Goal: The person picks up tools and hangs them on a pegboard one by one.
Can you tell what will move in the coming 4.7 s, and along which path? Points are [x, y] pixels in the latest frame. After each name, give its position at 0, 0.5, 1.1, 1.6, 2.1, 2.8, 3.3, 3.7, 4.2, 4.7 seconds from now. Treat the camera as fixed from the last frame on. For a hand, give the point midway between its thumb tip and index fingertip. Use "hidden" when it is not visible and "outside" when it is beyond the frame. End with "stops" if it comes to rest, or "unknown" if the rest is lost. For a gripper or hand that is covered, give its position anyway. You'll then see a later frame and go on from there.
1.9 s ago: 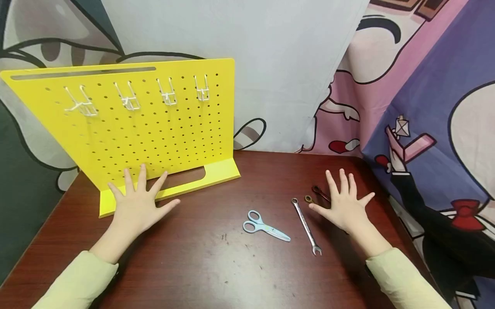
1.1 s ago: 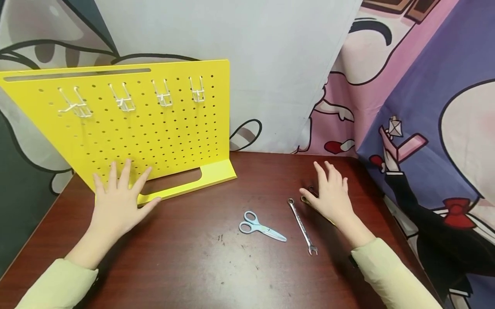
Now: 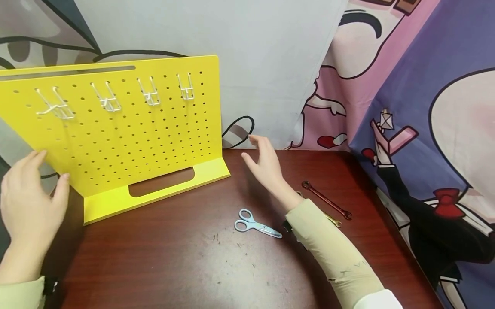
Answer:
yellow pegboard: [134, 130] [134, 130] [134, 130] [134, 130] [140, 133] [184, 127] [207, 126] [224, 126] [234, 128] [234, 128]
left hand: [47, 162] [37, 162] [60, 166] [56, 165] [64, 166] [110, 148] [136, 142] [155, 142] [164, 143] [163, 138]
right hand: [245, 144] [225, 132] [218, 131] [218, 132] [225, 135] [257, 139] [276, 141] [291, 143] [299, 146] [299, 146]

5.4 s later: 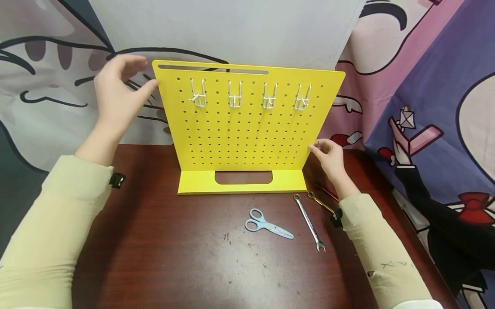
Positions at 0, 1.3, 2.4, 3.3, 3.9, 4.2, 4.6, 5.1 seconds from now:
red wrench: [333, 195] [333, 195] [333, 195] [339, 200] [336, 177] [327, 163] [317, 149] [313, 136]
left hand: [149, 68] [183, 65] stops
right hand: [312, 145] [326, 158] [328, 191] [327, 194] [327, 167] [320, 152] [311, 137] [310, 122]

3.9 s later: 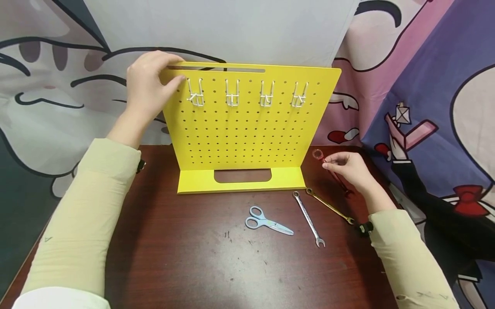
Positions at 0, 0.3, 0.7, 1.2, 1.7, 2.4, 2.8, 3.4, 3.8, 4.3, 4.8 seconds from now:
red wrench: [333, 173] [324, 160] [314, 146] [310, 133] [303, 129] [295, 128] [291, 124] stops
right hand: [325, 164] [318, 149] [309, 135] [308, 120] [301, 112] [296, 113] [298, 116] [310, 141] [315, 162] [318, 185] [321, 196]

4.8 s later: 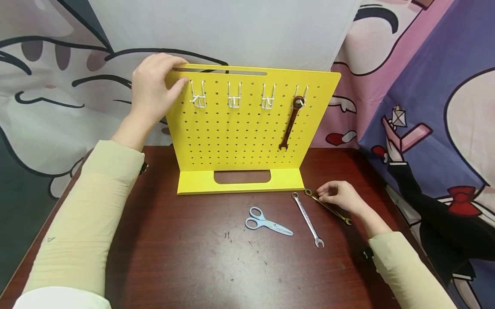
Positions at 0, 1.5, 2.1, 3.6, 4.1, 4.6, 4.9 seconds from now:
gold wrench: [328, 207] [330, 207] [326, 191] [281, 140] [275, 131] [268, 127] [266, 126]
right hand: [320, 197] [318, 203] [315, 184] [275, 128] [270, 117] [265, 113] [266, 114]

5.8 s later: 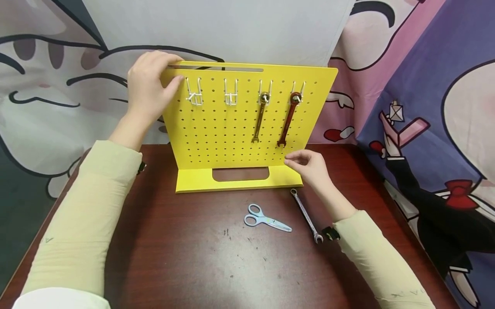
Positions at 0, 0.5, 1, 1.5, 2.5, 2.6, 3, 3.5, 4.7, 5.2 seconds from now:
silver wrench: [306, 215] [306, 215] [306, 215] [304, 213] [308, 215] [308, 214] [298, 200] [275, 181] [240, 136] [234, 129]
right hand: [286, 160] [298, 189] [301, 203] [300, 204] [299, 207] [297, 205] [291, 192] [267, 171] [234, 123] [231, 113]

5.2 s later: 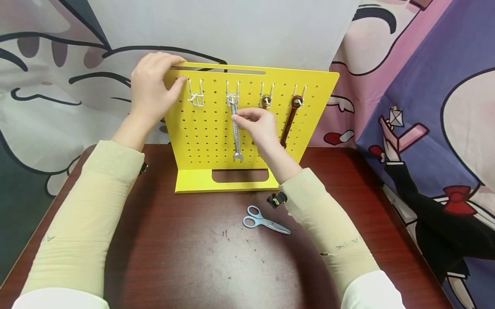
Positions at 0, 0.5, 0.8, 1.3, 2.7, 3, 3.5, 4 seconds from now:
silver wrench: [236, 130] [232, 127] [231, 124] stops
right hand: [232, 114] [230, 114] [232, 115] [239, 130] [265, 207] [267, 216] [268, 225] [268, 226]

